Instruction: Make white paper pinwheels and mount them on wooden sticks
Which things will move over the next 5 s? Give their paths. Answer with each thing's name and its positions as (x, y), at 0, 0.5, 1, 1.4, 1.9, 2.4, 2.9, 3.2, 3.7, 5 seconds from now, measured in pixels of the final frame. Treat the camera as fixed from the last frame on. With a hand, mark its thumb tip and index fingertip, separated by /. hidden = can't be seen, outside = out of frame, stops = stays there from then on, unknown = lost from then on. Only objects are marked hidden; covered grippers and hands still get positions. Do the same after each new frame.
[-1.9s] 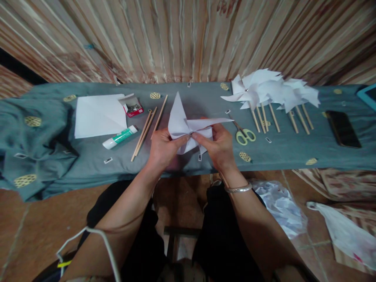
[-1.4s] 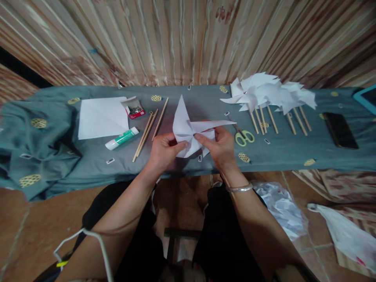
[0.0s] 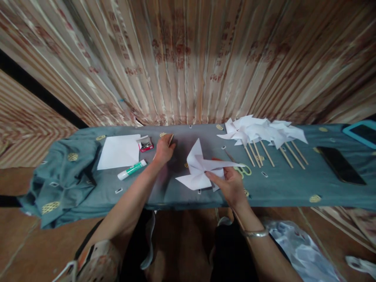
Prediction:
white paper pinwheel: (204, 171) (207, 169) (199, 195) (203, 191) (207, 191) (208, 192) (206, 193) (206, 194) (205, 193) (194, 172)
wooden stick: (170, 142) (176, 162) (192, 194) (198, 192) (199, 190) (209, 180) (208, 180) (207, 181) (208, 180) (178, 201)
left hand: (174, 146)/(174, 136) (185, 152)/(186, 148) (201, 176)/(200, 172) (205, 185)/(207, 182) (207, 188)/(200, 191) (204, 187)/(201, 191) (204, 189)/(201, 195) (204, 188)/(201, 193) (202, 187)/(203, 190) (195, 184)/(192, 184)
right hand: (206, 172)/(210, 161) (210, 171)/(214, 159) (207, 197)/(206, 174) (212, 189)/(215, 166) (213, 191)/(225, 166) (217, 191)/(227, 166) (213, 193)/(222, 168) (214, 193)/(222, 168) (213, 195)/(221, 170) (196, 173)/(199, 166)

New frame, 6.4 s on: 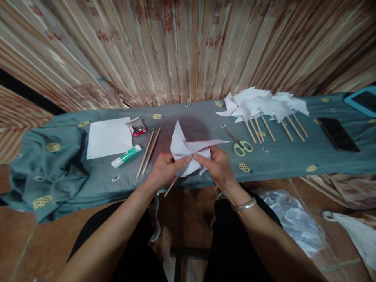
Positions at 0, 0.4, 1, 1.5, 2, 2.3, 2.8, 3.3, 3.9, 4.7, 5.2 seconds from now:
white paper pinwheel: (191, 155) (192, 156) (192, 156) (193, 155) (194, 157) (195, 159) (196, 161) (196, 163) (195, 166) (203, 174) (188, 173)
wooden stick: (176, 179) (176, 179) (171, 186) (168, 191) (165, 195) (163, 198) (166, 199) (167, 198) (169, 198) (182, 207) (180, 208)
left hand: (193, 159)/(190, 159) (193, 158)/(192, 158) (194, 158)/(193, 160) (194, 157)/(193, 162) (195, 160)/(192, 167) (194, 163)/(191, 170) (195, 164)/(190, 172) (195, 166)/(189, 173) (196, 168)/(190, 175) (194, 215)/(190, 202) (186, 211)/(187, 205)
right hand: (193, 155)/(196, 150) (193, 157)/(196, 150) (193, 157)/(196, 152) (193, 155)/(198, 153) (194, 159)/(195, 158) (194, 160)/(193, 158) (194, 163)/(195, 163) (194, 165)/(196, 163) (195, 170)/(195, 164) (201, 178)/(201, 170) (187, 176)/(191, 171)

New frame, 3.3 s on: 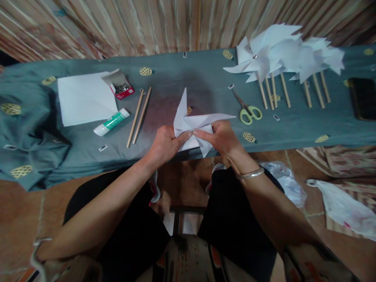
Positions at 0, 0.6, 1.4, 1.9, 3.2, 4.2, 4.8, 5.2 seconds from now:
white paper pinwheel: (193, 131) (192, 134) (201, 141) (183, 141) (180, 143) stops
wooden stick: (160, 168) (162, 168) (177, 177) (175, 178) (180, 179) (184, 175) stops
left hand: (192, 134)/(185, 143) (192, 136)/(186, 145) (189, 184)/(186, 171) (181, 180)/(182, 175) (184, 181)/(191, 177) (187, 176)/(193, 178) stops
right hand: (191, 132)/(193, 131) (191, 137)/(192, 132) (199, 145)/(198, 138) (182, 145)/(187, 140) (183, 149)/(187, 139) (181, 147)/(180, 141) (179, 145)/(183, 142) (180, 144)/(186, 142)

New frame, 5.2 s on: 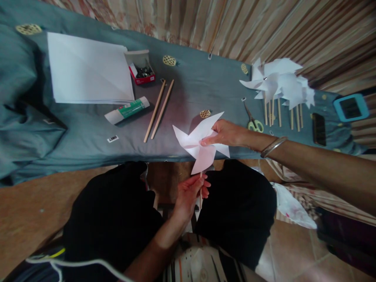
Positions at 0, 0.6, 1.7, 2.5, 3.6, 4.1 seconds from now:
white paper pinwheel: (200, 143) (199, 143) (200, 142) (216, 127) (261, 87) (267, 68)
wooden stick: (201, 176) (202, 175) (200, 176) (208, 168) (237, 119) (237, 117)
left hand: (207, 177)/(208, 177) (208, 176)/(209, 177) (207, 176)/(207, 177) (219, 170)/(213, 168) (245, 122)/(240, 117) (243, 118)/(240, 117)
right hand: (200, 145)/(203, 143) (200, 145)/(200, 141) (200, 146)/(200, 143) (234, 116)/(218, 125) (285, 97)/(264, 94) (285, 95)/(272, 88)

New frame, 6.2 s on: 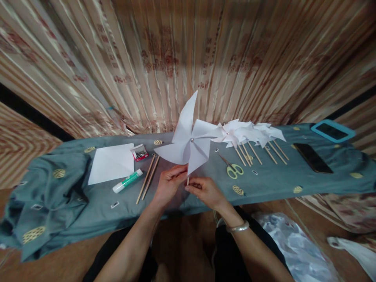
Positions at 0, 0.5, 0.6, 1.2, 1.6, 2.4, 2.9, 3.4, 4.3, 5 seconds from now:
white paper pinwheel: (192, 140) (196, 143) (200, 147) (202, 147) (202, 147) (194, 142) (198, 146) (191, 142) (193, 143) (197, 146)
left hand: (191, 174)/(192, 169) (191, 180)/(192, 177) (194, 184)/(194, 181) (194, 186)/(195, 182) (194, 185)/(195, 181) (189, 179)/(190, 175) (192, 183)/(194, 179) (189, 180)/(189, 175) (192, 182)/(193, 177) (193, 184)/(195, 180)
right hand: (184, 188)/(183, 189) (227, 159)/(226, 156) (239, 153)/(239, 144) (224, 158)/(224, 151) (208, 170)/(210, 154) (211, 172)/(210, 170) (210, 166)/(214, 157) (201, 175)/(201, 177) (198, 177)/(196, 174) (212, 167)/(215, 160)

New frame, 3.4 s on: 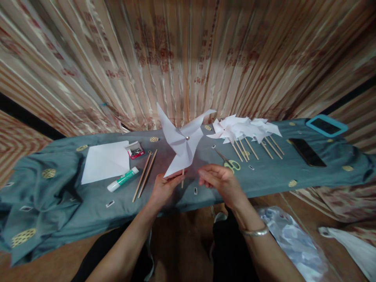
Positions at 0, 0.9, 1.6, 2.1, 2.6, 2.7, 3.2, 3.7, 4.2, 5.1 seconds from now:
white paper pinwheel: (187, 138) (189, 139) (193, 142) (162, 154) (177, 146) (181, 147) (184, 147) (173, 141) (180, 131) (220, 129)
wooden stick: (184, 168) (186, 170) (189, 171) (183, 176) (186, 176) (188, 176) (188, 173) (186, 171) (193, 158) (230, 147)
left hand: (185, 177)/(186, 172) (188, 179)/(189, 174) (190, 181)/(192, 176) (186, 178)/(183, 179) (193, 185)/(193, 180) (196, 188)/(196, 182) (194, 183)/(197, 181) (192, 178)/(194, 177) (201, 171)/(200, 164) (191, 180)/(192, 171)
right hand: (197, 171)/(197, 173) (194, 173)/(193, 170) (209, 163)/(211, 155) (194, 176)/(195, 170) (212, 157)/(212, 150) (212, 156)/(214, 147) (201, 166)/(203, 157) (194, 177)/(195, 171) (201, 175)/(198, 176) (235, 155)/(235, 156)

